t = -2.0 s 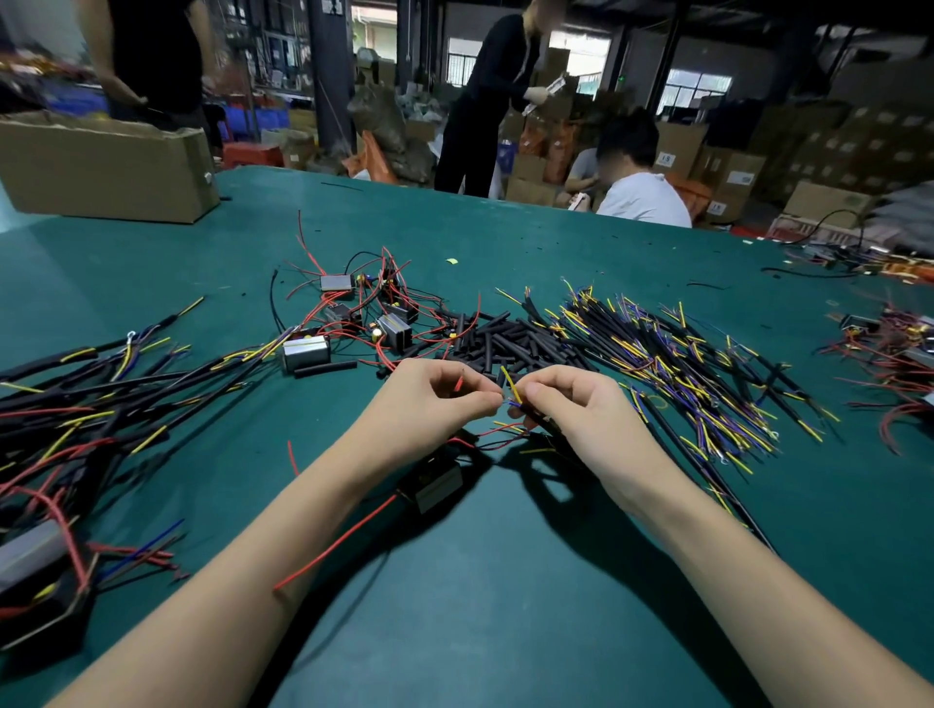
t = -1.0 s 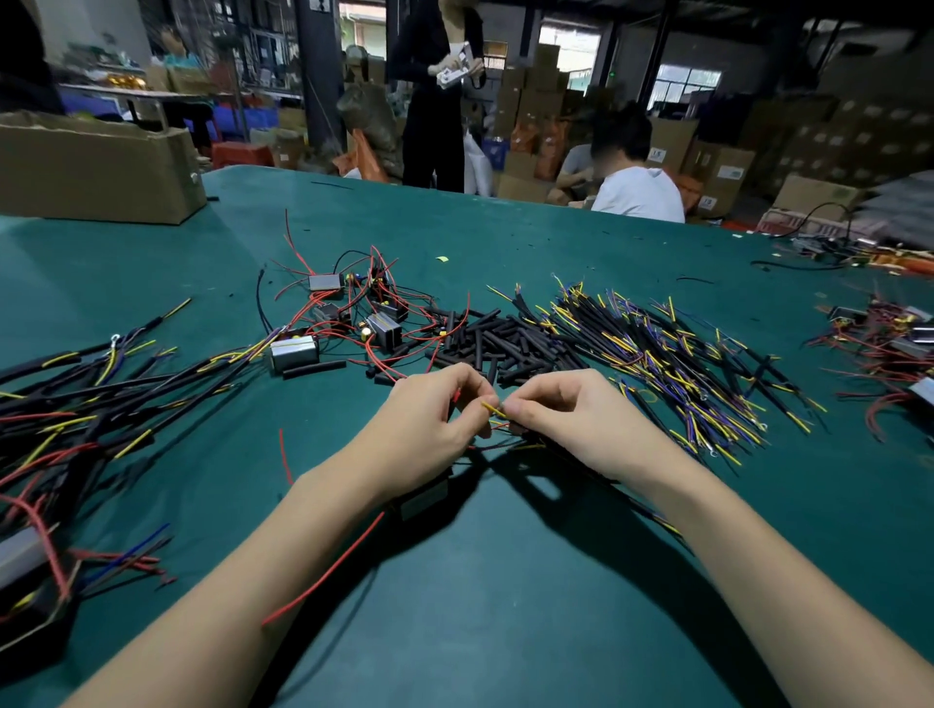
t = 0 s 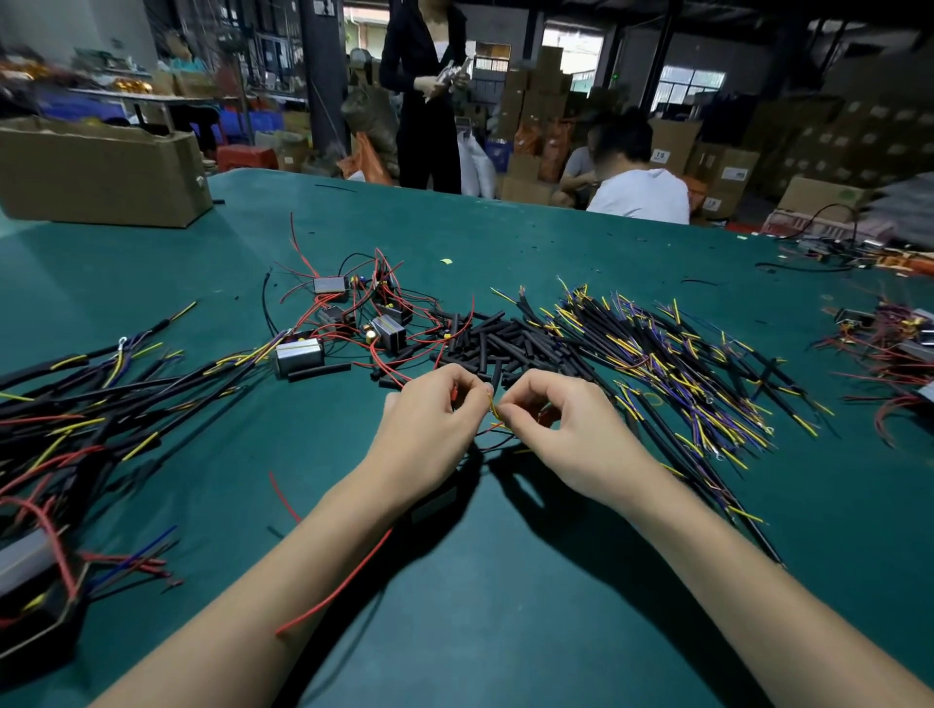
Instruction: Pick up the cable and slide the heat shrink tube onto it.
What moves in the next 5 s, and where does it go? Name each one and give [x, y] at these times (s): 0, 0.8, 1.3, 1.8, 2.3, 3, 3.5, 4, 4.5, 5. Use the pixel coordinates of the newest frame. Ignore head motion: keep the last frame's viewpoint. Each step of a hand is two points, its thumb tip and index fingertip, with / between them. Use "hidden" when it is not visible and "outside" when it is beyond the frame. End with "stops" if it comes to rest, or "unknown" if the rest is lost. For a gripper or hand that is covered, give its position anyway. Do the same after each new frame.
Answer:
grey module with red wires: [432, 501] [426, 487] [435, 498] [435, 496] [429, 486] [413, 474] [409, 482] [418, 501] stops
left hand: [489, 380]/[488, 406] [463, 363]/[470, 378] [498, 395]/[499, 401] [498, 400]/[491, 403] [464, 389]/[474, 388] [487, 404]/[496, 411] [489, 398]/[488, 419] [505, 410]/[498, 414] [502, 410]/[495, 413] [496, 423]/[496, 432]
right hand: [497, 404]/[500, 419] [507, 409]/[508, 423] [508, 410]/[512, 424] [509, 412]/[511, 422] [513, 413]/[513, 420] [506, 411]/[505, 420] [507, 409]/[498, 407] [517, 419]/[513, 422] [507, 422]/[503, 424] [506, 424]/[506, 424]

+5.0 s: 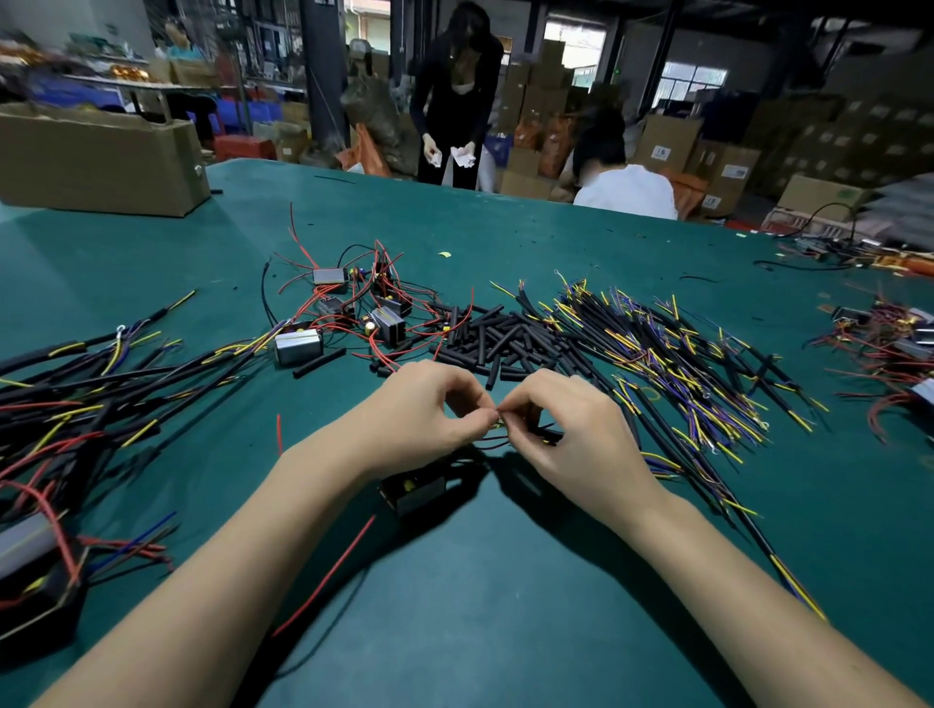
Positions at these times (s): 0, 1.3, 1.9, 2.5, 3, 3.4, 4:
grey module with red wires: [416, 491] [421, 472] [408, 480] [396, 489] [416, 488] [416, 487] [412, 482]
left hand: [494, 414]/[494, 423] [503, 394]/[497, 408] [484, 416]/[481, 419] [492, 411]/[491, 420] [486, 409]/[487, 405] [490, 403]/[477, 415] [499, 403]/[498, 409]

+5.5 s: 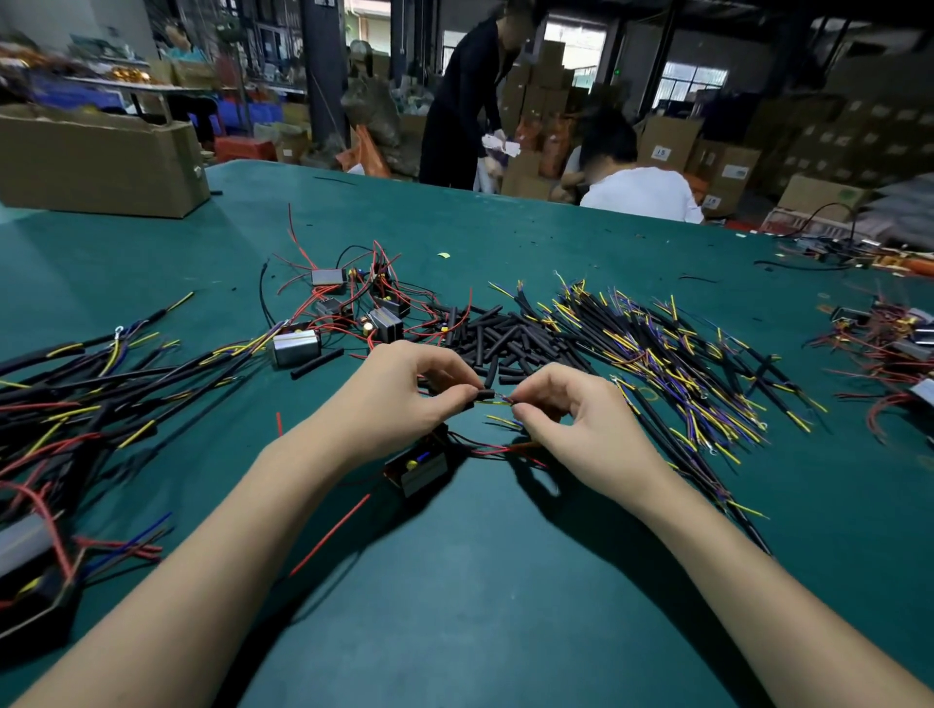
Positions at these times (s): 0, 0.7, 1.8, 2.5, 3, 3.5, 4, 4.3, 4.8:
grey module with red wires: [419, 469] [416, 473] [406, 469] [393, 482] [402, 487] [390, 473] stops
black cable with yellow and purple wires: [628, 431] [613, 414] [620, 423] [612, 437] [597, 434] [598, 443] [627, 429] [609, 423] [612, 410]
left hand: [473, 387]/[482, 394] [468, 356]/[475, 371] [486, 388]/[488, 401] [480, 408]/[470, 429] [470, 416]/[479, 408] [473, 415]/[479, 415] [492, 419]/[486, 423] [480, 397]/[470, 418] [486, 402]/[487, 408]
right hand: [515, 407]/[510, 402] [517, 398]/[508, 388] [509, 396]/[500, 411] [493, 402]/[492, 414] [498, 409]/[500, 420] [500, 416]/[497, 425] [496, 419]/[496, 425] [505, 411]/[505, 399] [513, 411]/[502, 410]

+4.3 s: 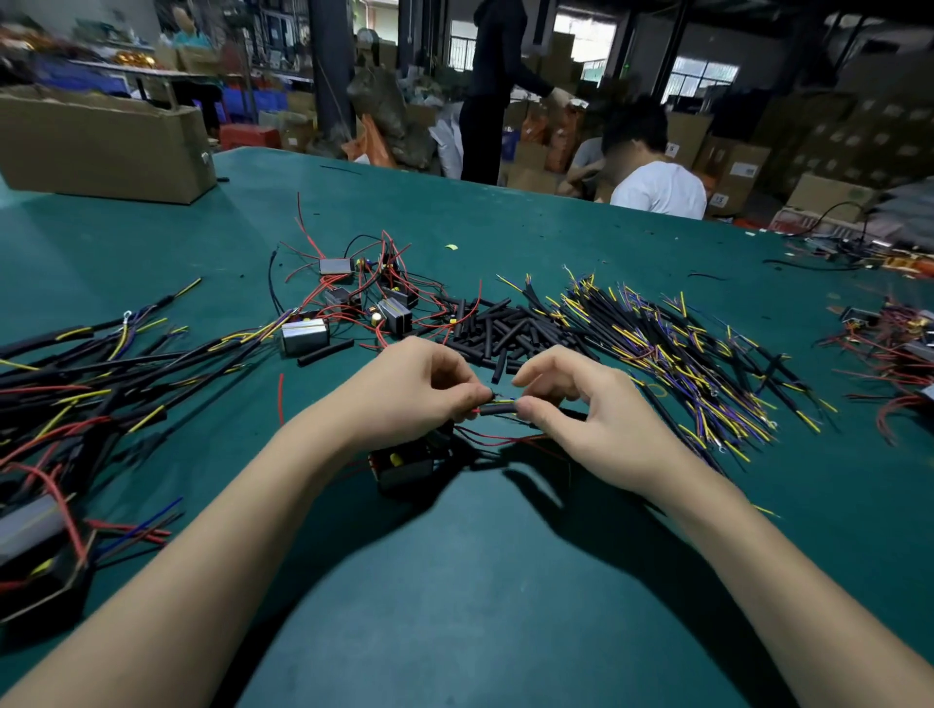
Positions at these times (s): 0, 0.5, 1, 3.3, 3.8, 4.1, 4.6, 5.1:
grey module with red wires: [403, 464] [404, 468] [387, 470] [113, 579] stops
black cable with yellow and purple wires: [620, 418] [623, 405] [616, 407] [268, 398] stops
grey module with red wires: [304, 337] [304, 337] [304, 337] [304, 337] [301, 335] [303, 291] [439, 253] [487, 394]
left hand: [490, 389]/[480, 410] [497, 394]/[497, 400] [498, 367]/[484, 394] unknown
right hand: [515, 404]/[516, 392] [524, 403]/[513, 403] [512, 408]/[518, 404] [337, 278]/[317, 275] [315, 269]/[313, 273] [330, 208]/[321, 208] [501, 166]/[480, 163] [532, 295]/[539, 272]

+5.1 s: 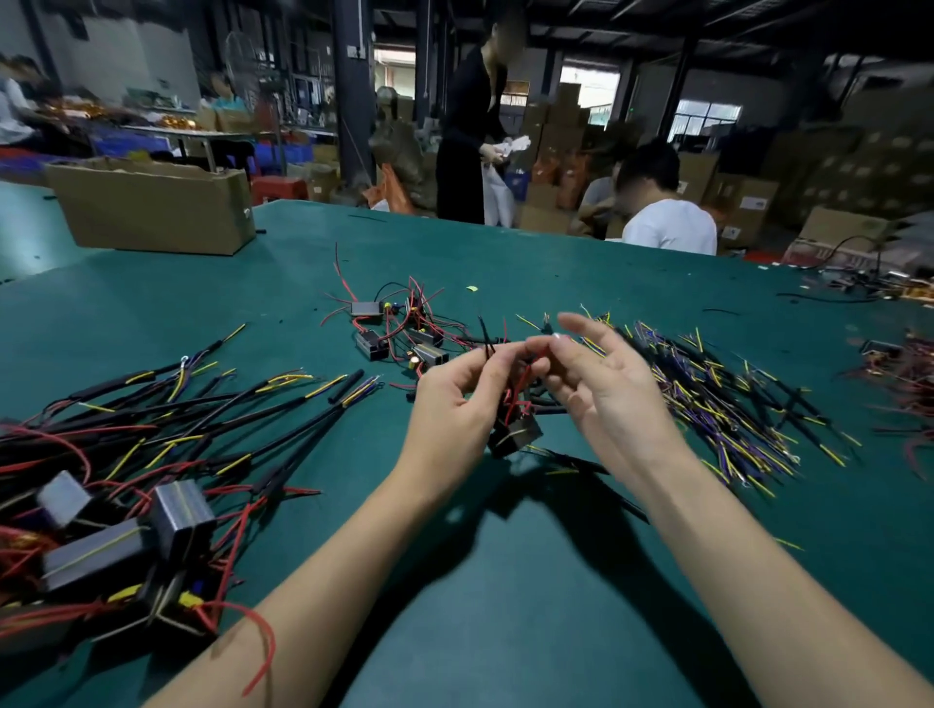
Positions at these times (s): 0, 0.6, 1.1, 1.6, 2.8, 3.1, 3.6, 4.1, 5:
grey module with red wires: [515, 432] [461, 427] [459, 428] [466, 435] [481, 438] hidden hidden hidden [450, 421]
left hand: [506, 350]/[537, 346] [470, 367]/[481, 380] [469, 366]/[478, 378] [482, 378]/[480, 389] [507, 401]/[508, 402] [530, 410]/[527, 407] [519, 414]/[518, 418] [517, 413]/[518, 415] [449, 373]/[460, 369]
right hand: [553, 339]/[560, 318] [526, 409]/[525, 411] [517, 420]/[529, 432] [525, 430]/[537, 435] [543, 401]/[551, 409] [538, 412]/[545, 420] [530, 412]/[539, 423] [527, 414]/[533, 417] [637, 343]/[625, 339]

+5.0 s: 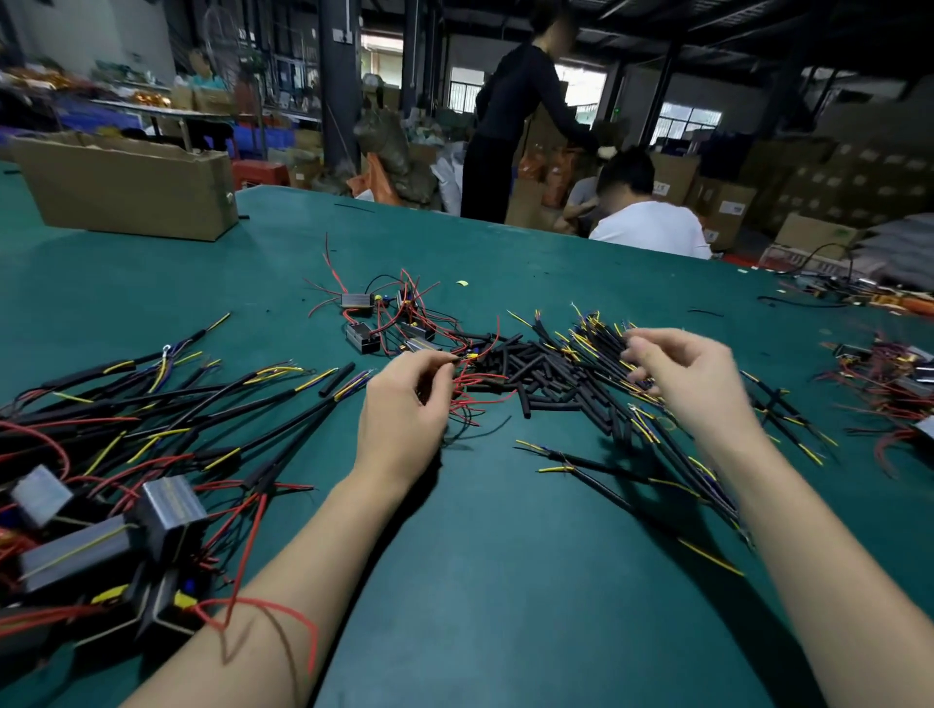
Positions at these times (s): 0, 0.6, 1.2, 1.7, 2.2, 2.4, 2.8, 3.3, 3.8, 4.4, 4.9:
grey module with red wires: [445, 416] [447, 415] [460, 421] [462, 425] [460, 429] [461, 431] [458, 438] [439, 449] [441, 460] [449, 462] [458, 464]
black heat shrink tube: hidden hidden [544, 372] [537, 372] [536, 369] [538, 370] [523, 373] [523, 375] [497, 394] [484, 404] [489, 400]
left hand: [446, 368]/[457, 364] [450, 368]/[461, 365] [476, 373]/[478, 366] [484, 380]/[489, 379] [485, 379]/[492, 380] [488, 380]/[492, 381] [493, 392]/[484, 389] [476, 380]/[467, 399] [478, 423]/[479, 404] [477, 422]/[467, 422] [520, 412]/[512, 396]
right hand: [633, 342]/[621, 337] [520, 385]/[536, 396] [540, 373]/[543, 358] [538, 362]/[545, 370] [536, 360]/[545, 370] [537, 359]/[546, 370] [515, 370]/[526, 372] [512, 376]/[524, 375] [482, 397]/[490, 399] [500, 382]/[496, 381] [508, 373]/[503, 383]

